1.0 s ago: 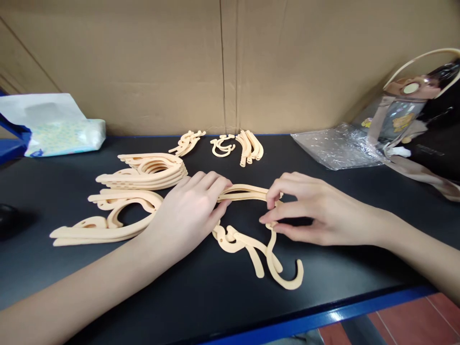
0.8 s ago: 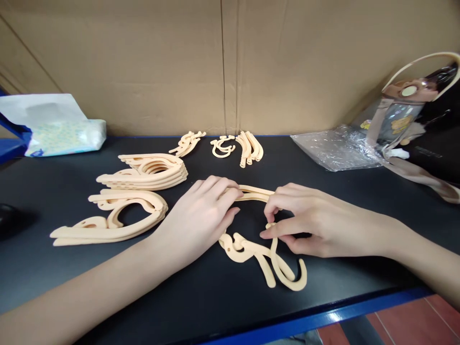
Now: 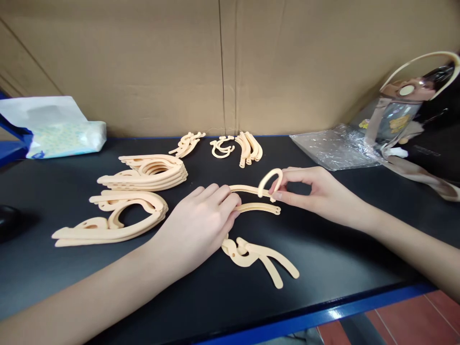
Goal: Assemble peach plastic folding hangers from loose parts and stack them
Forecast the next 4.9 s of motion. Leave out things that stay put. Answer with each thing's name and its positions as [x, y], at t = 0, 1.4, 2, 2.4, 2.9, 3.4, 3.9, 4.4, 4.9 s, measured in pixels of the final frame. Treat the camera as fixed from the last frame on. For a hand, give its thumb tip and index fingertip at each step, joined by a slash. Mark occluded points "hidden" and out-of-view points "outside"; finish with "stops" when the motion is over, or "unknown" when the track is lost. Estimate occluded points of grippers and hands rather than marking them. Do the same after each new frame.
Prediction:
peach plastic hanger hook: [274, 172] [264, 173] [259, 165] [257, 172] [255, 174] [256, 169] [255, 171] [257, 177] [252, 183]
curved peach hanger arm: [248, 207] [243, 207] [245, 208] [242, 212] [246, 216] [249, 215] [249, 215] [251, 218] [254, 220]
peach hanger clip piece: [255, 255] [255, 255] [255, 255] [255, 255] [255, 255] [261, 247] stops
peach hanger clip piece: [270, 252] [270, 252] [270, 252] [270, 252] [270, 252] [273, 240] stops
left hand: [235, 208]/[233, 212] [250, 212]/[229, 220] [241, 212]/[245, 209] [252, 218]/[243, 213] [247, 223]/[242, 224] [251, 222]/[246, 223] [250, 220]/[245, 223] [253, 224]/[254, 217] [255, 227]/[255, 221]
right hand: [272, 195]/[277, 201] [274, 184]/[263, 183] [267, 195]/[255, 196] [267, 198]/[272, 201] [266, 208]/[257, 203] [266, 210]/[260, 199] [266, 208]/[260, 199] [268, 206]/[261, 197] [267, 209]/[253, 201]

